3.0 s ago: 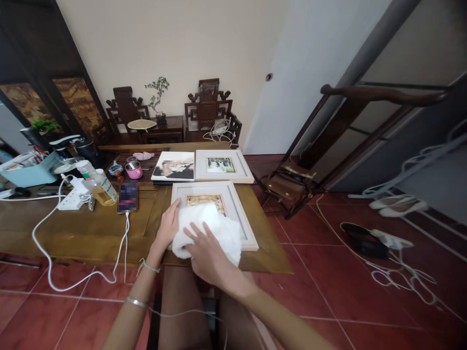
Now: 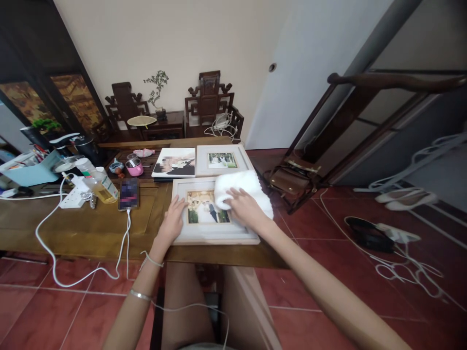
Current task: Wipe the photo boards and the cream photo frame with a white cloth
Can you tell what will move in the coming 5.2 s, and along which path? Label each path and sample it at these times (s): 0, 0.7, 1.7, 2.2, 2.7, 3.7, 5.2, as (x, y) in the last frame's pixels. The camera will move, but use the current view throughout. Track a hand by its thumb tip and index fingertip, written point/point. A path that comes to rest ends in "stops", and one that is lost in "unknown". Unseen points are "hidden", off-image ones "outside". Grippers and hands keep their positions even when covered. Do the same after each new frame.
white cloth: (242, 193) (238, 182) (238, 187) (249, 227) (240, 199) (253, 217) (211, 197)
right hand: (234, 208)/(224, 203) (230, 196)/(222, 188) (231, 201)/(222, 192) (251, 254)/(229, 247) (237, 217)/(223, 210) (256, 245)/(236, 242) (207, 214)/(193, 213)

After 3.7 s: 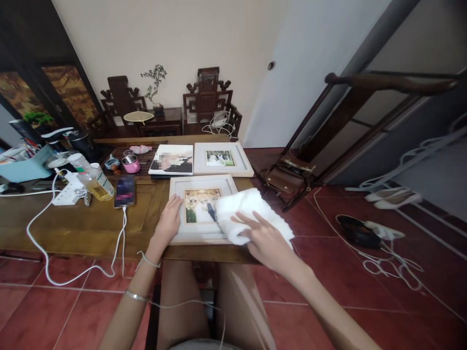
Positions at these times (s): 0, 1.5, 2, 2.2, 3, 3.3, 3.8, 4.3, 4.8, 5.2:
white cloth: (250, 215) (208, 195) (223, 180) (238, 179) (243, 210) (237, 210) (238, 214) (227, 179) (238, 230) (229, 179)
right hand: (252, 243)/(232, 240) (203, 212)/(190, 211) (218, 194)/(208, 194) (241, 192)/(227, 190) (248, 235)/(227, 229) (238, 235)/(220, 228) (242, 240)/(220, 232) (229, 201)/(217, 191) (247, 254)/(222, 245) (225, 197)/(215, 187)

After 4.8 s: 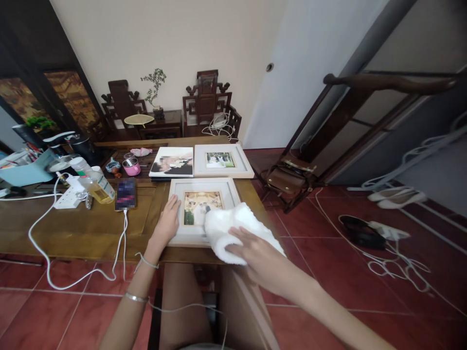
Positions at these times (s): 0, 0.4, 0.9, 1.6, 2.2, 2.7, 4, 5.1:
white cloth: (239, 231) (229, 181) (239, 227) (245, 218) (205, 216) (220, 191) (237, 197) (228, 182)
right hand: (249, 256)/(223, 247) (226, 199)/(215, 189) (239, 253)/(218, 247) (246, 242)/(228, 234) (197, 241)/(185, 235) (207, 206)/(197, 199) (233, 215)/(219, 206) (220, 196)/(211, 188)

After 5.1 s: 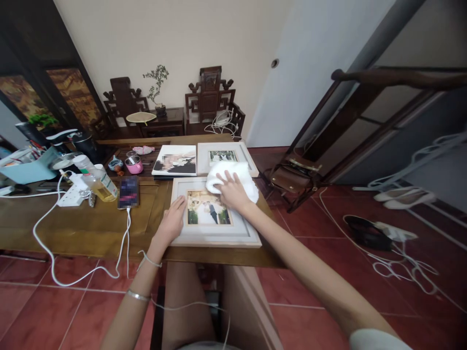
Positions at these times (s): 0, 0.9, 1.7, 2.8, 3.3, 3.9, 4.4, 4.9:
white cloth: (232, 181) (228, 182) (226, 188) (206, 200) (254, 222) (199, 182) (253, 202) (240, 189)
left hand: (177, 216)/(187, 201) (178, 216)/(188, 201) (178, 215)/(188, 201) (179, 203)/(178, 190) (179, 215)/(189, 202) (177, 217)/(191, 207) (177, 216)/(189, 202) (177, 216)/(190, 202)
right hand: (224, 195)/(214, 187) (220, 198)/(210, 191) (220, 205)/(206, 198) (193, 219)/(183, 214) (259, 245)/(234, 240) (194, 196)/(185, 194) (259, 219)/(235, 219) (239, 205)/(221, 198)

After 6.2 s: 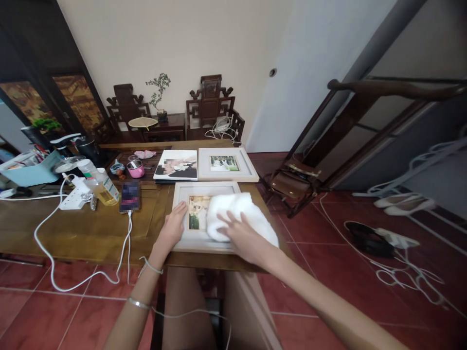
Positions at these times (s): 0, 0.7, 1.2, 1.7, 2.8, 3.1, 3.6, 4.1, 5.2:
white cloth: (239, 218) (231, 193) (224, 232) (223, 207) (221, 229) (254, 221) (202, 192) (248, 212) (244, 232)
left hand: (178, 220)/(190, 206) (178, 220)/(191, 206) (179, 220)/(190, 206) (179, 220)/(190, 205) (184, 211)/(184, 200) (180, 221)/(191, 208) stops
right hand: (237, 239)/(216, 231) (226, 208)/(213, 201) (227, 256)/(202, 245) (219, 224)/(202, 218) (224, 253)/(200, 249) (262, 244)/(235, 236) (199, 208)/(185, 202) (257, 236)/(232, 233) (254, 260)/(223, 251)

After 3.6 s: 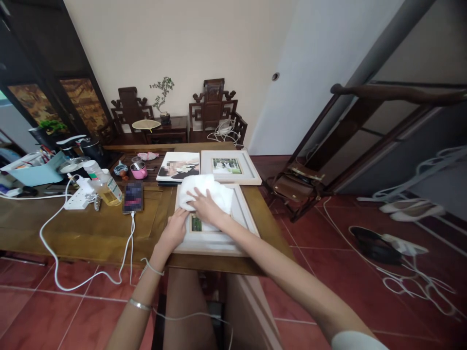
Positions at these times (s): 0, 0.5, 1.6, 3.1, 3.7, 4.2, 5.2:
white cloth: (204, 193) (251, 215) (247, 235) (225, 189) (249, 191) (254, 218) (244, 200)
right hand: (201, 210)/(188, 204) (260, 239)/(234, 235) (256, 263)/(225, 253) (216, 202)/(207, 198) (244, 203)/(231, 203) (261, 240)/(237, 231) (242, 218)/(227, 208)

